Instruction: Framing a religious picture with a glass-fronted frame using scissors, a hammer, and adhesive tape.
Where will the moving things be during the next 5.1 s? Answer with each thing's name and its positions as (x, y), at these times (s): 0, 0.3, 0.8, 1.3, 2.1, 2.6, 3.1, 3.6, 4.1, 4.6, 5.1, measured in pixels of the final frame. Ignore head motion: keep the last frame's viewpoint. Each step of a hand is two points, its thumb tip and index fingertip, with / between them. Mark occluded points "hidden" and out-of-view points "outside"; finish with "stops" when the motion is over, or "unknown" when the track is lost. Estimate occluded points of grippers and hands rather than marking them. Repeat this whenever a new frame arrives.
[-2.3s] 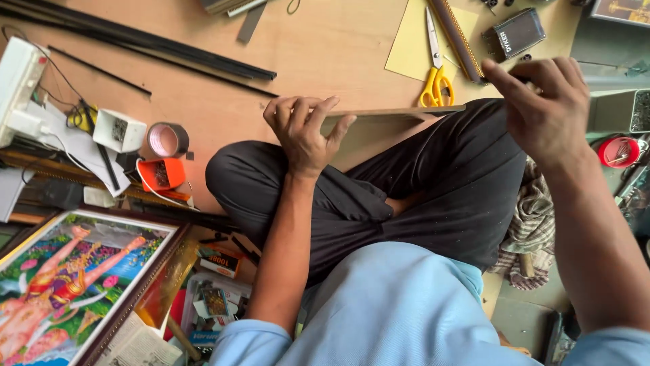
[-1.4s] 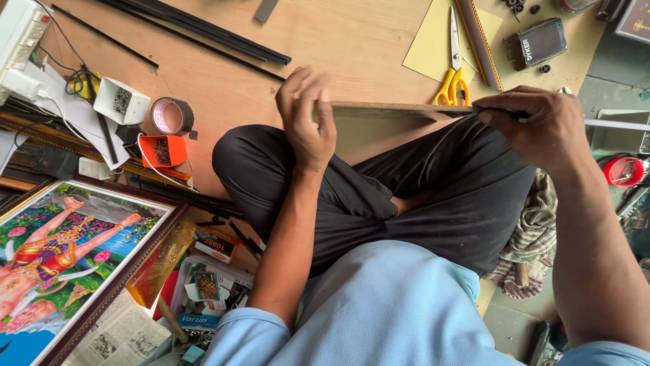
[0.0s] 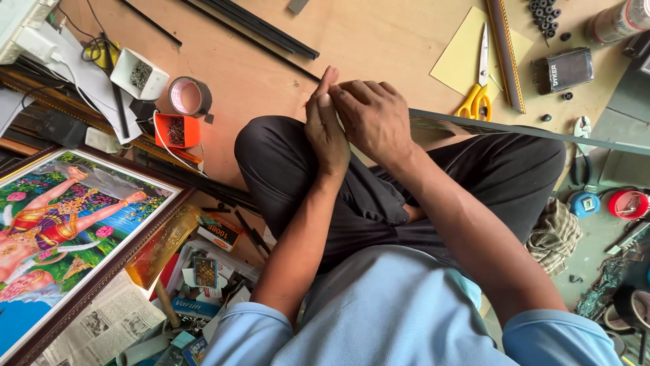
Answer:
glass-fronted religious picture panel: (411, 124) (370, 122) (416, 123) (375, 123) (382, 105) (338, 103) (343, 95) (340, 103) (337, 106) stops
long black edging strip: (498, 128) (512, 132) (503, 122) (507, 128) (465, 96) (464, 95) (469, 83) (463, 94) (465, 92) (463, 91) (461, 97)
yellow-handled scissors: (480, 81) (480, 81) (480, 81) (480, 81) (480, 81) (480, 81) (480, 81) (502, 78) (493, 85) (474, 176) (445, 150)
left hand: (322, 96)/(330, 70) (331, 92)/(341, 75) (327, 93)/(332, 86) (472, 137)/(469, 113) (383, 105)/(384, 89) (445, 89)/(446, 75) (446, 92)/(458, 80) (440, 98)/(441, 90) (440, 99)/(441, 92) (438, 100)/(443, 87) (442, 101)/(438, 92)
right hand: (333, 104)/(333, 90) (376, 109)/(364, 91) (500, 126)/(497, 118) (499, 132)/(500, 128) (436, 99)/(435, 96) (445, 99)/(438, 99) (469, 119)/(478, 108) (472, 109)/(494, 93) (470, 104)/(484, 101) (452, 199)/(448, 197) (424, 187)/(427, 162)

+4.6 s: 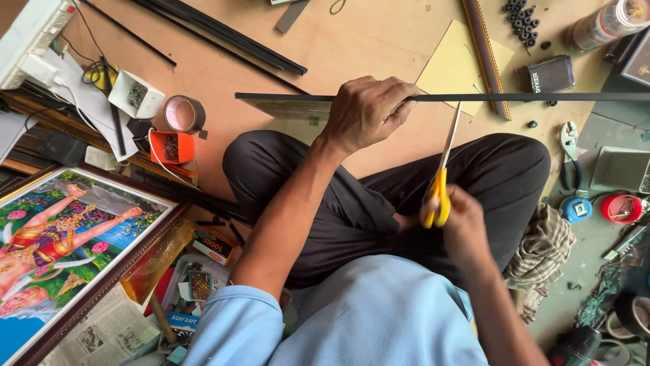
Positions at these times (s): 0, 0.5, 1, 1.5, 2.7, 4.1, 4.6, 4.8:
glass-fronted religious picture panel: (315, 110) (313, 110) (313, 107) (315, 107) (317, 127) (338, 109) (342, 116) (354, 109)
long black edging strip: (442, 98) (440, 103) (496, 83) (565, 59) stops
short black edging strip: hidden hidden (317, 97) (321, 96) (321, 106) (335, 89) (346, 98) (352, 97)
yellow-handled scissors: (443, 171) (414, 148) (416, 144) (451, 84) (440, 91) stops
left hand: (411, 103)/(413, 90) (413, 102)/(409, 94) (413, 103)/(410, 94) (394, 78)/(413, 63) (407, 72)/(413, 57) (336, 90)/(325, 82) (343, 103)/(338, 93) (348, 102)/(342, 90)
right hand: (431, 198)/(429, 197) (403, 187)/(406, 163) (407, 180)/(411, 171) (446, 107)/(460, 103) (415, 115)/(414, 107) (419, 96)/(420, 96) (435, 101)/(437, 101) (436, 102)/(437, 102)

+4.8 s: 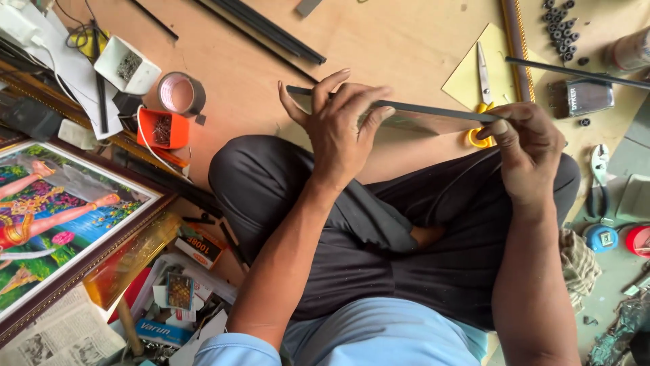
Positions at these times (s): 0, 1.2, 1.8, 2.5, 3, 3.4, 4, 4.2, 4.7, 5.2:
glass-fronted religious picture panel: (398, 119) (408, 123) (412, 131) (407, 133) (404, 133) (407, 131) (413, 137) (406, 137) (396, 128) (392, 126)
short black edging strip: (398, 106) (407, 111) (406, 116) (404, 118) (402, 117) (403, 115) (410, 123) (403, 122) (400, 113) (394, 116)
left hand: (397, 110)/(391, 96) (397, 114)/(395, 101) (404, 119)/(401, 111) (400, 121)/(398, 114) (401, 123)/(398, 113) (399, 117)/(397, 108) (408, 124)/(402, 114) (402, 122)/(398, 114) (392, 115)/(398, 108) (396, 117)/(396, 112)
right hand: (495, 122)/(493, 122) outside outside outside outside outside (580, 152)/(577, 158) (475, 133)/(474, 132) (410, 118)/(413, 110) (401, 118)/(410, 112)

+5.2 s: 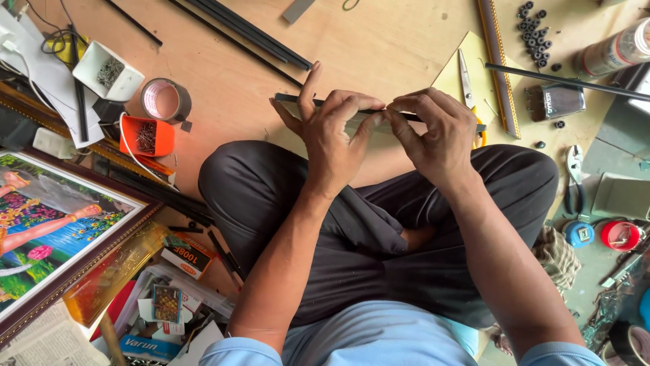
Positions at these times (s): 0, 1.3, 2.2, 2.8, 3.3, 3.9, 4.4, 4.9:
glass-fronted religious picture panel: (378, 122) (381, 126) (393, 126) (400, 126) (396, 130) (401, 132) (399, 123) (397, 121)
short black edging strip: (380, 112) (379, 112) (394, 117) (397, 115) (397, 117) (398, 116) (398, 109) (396, 108)
wooden-handled hammer: hidden hidden hidden hidden (594, 276) (464, 144) (452, 138) (467, 140)
checked cloth rag: (555, 256) (555, 256) (555, 256) (611, 283) (553, 294) stops
left hand: (382, 114)/(382, 108) (382, 118)/(380, 114) (387, 116)/(383, 113) (393, 118)/(388, 116) (390, 115)/(386, 112) (393, 114)/(388, 113) (396, 111)/(393, 107) (390, 110)/(389, 104)
right hand: (387, 114)/(397, 108) (378, 115)/(396, 111) (577, 210)/(578, 207) (533, 242)/(554, 232) (609, 261)/(591, 257) (473, 168)/(484, 151) (481, 167)/(483, 136) (471, 164)/(480, 139)

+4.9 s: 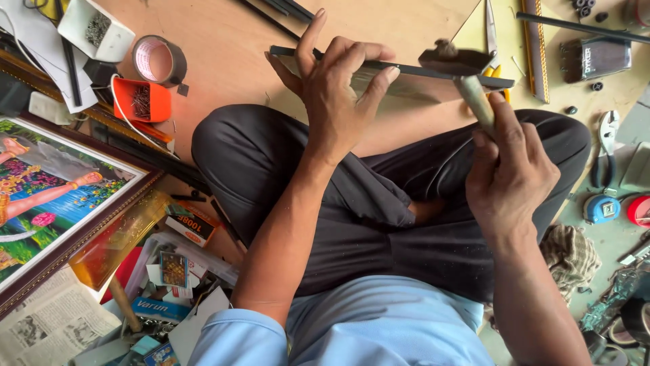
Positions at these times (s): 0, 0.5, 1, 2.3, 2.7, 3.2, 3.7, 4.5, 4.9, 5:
glass-fronted religious picture panel: (401, 83) (396, 90) (395, 90) (392, 75) (394, 83) (393, 85) (398, 79) (443, 83) stops
long black edging strip: (587, 27) (587, 27) (587, 27) (587, 27) (603, 60) (570, 26) (540, 69) (502, 72) (520, 69) (531, 70)
wooden-handled hammer: (477, 102) (434, 101) (429, 104) (530, 262) stops
left hand: (394, 71)/(392, 63) (380, 70)/(388, 62) (381, 69)/(383, 63) (314, 39)/(315, 36) (312, 40)/(313, 58) (307, 37)/(322, 44) (307, 36)/(325, 49) (296, 88)/(310, 2) (292, 80)/outside (293, 49)/outside
right hand: (481, 130)/(492, 101) (480, 126)/(476, 95) (489, 123)/(480, 84) (551, 49)/(563, 24) (522, 68)/(521, 36) (567, 43)/(564, 12) (524, 80)/(519, 56) (323, 54)/(315, 37) (306, 53)/(307, 31) (312, 56)/(308, 29)

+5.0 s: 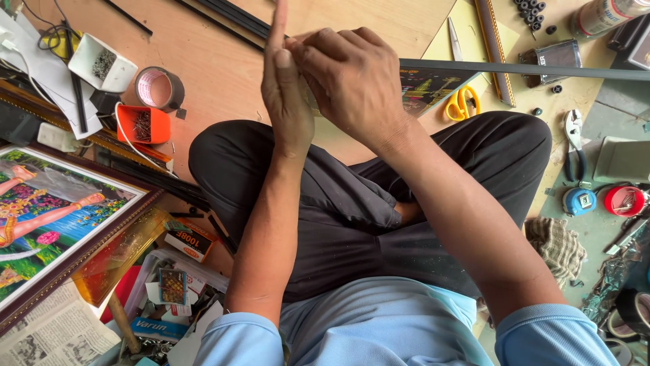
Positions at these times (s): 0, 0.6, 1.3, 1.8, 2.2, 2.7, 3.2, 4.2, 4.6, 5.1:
glass-fronted religious picture panel: (416, 87) (373, 94) (422, 96) (341, 85) (345, 79) (341, 80) (351, 80) (350, 72) (344, 79) (354, 75)
long black edging strip: (487, 67) (500, 73) (613, 63) (633, 45) (642, 28) (636, 37) (642, 42) outside outside outside
yellow-handled scissors: (460, 83) (460, 83) (460, 83) (460, 83) (460, 83) (460, 83) (460, 83) (467, 60) (466, 62) (619, 60)
checked cloth rag: (557, 249) (557, 249) (557, 249) (557, 249) (557, 249) (577, 255) (565, 270) (547, 280) stops
left hand: (279, 65)/(284, 14) (280, 58)/(307, 63) (407, 44)/(430, 14) (467, 74)/(482, 56) (478, 79)/(484, 65) (477, 81)/(472, 67) (492, 84)/(467, 69) (484, 83)/(497, 57) (484, 83)/(489, 63) (492, 73)/(500, 55)
right hand: (298, 71)/(293, 47) (464, 76)/(456, 66) (469, 82)/(464, 73) (482, 83)/(473, 74) (588, 152)/(602, 138) (527, 198)/(532, 183) (526, 199)/(534, 184) (458, 96)/(465, 92) (460, 91)/(460, 90) (560, 95)/(548, 89)

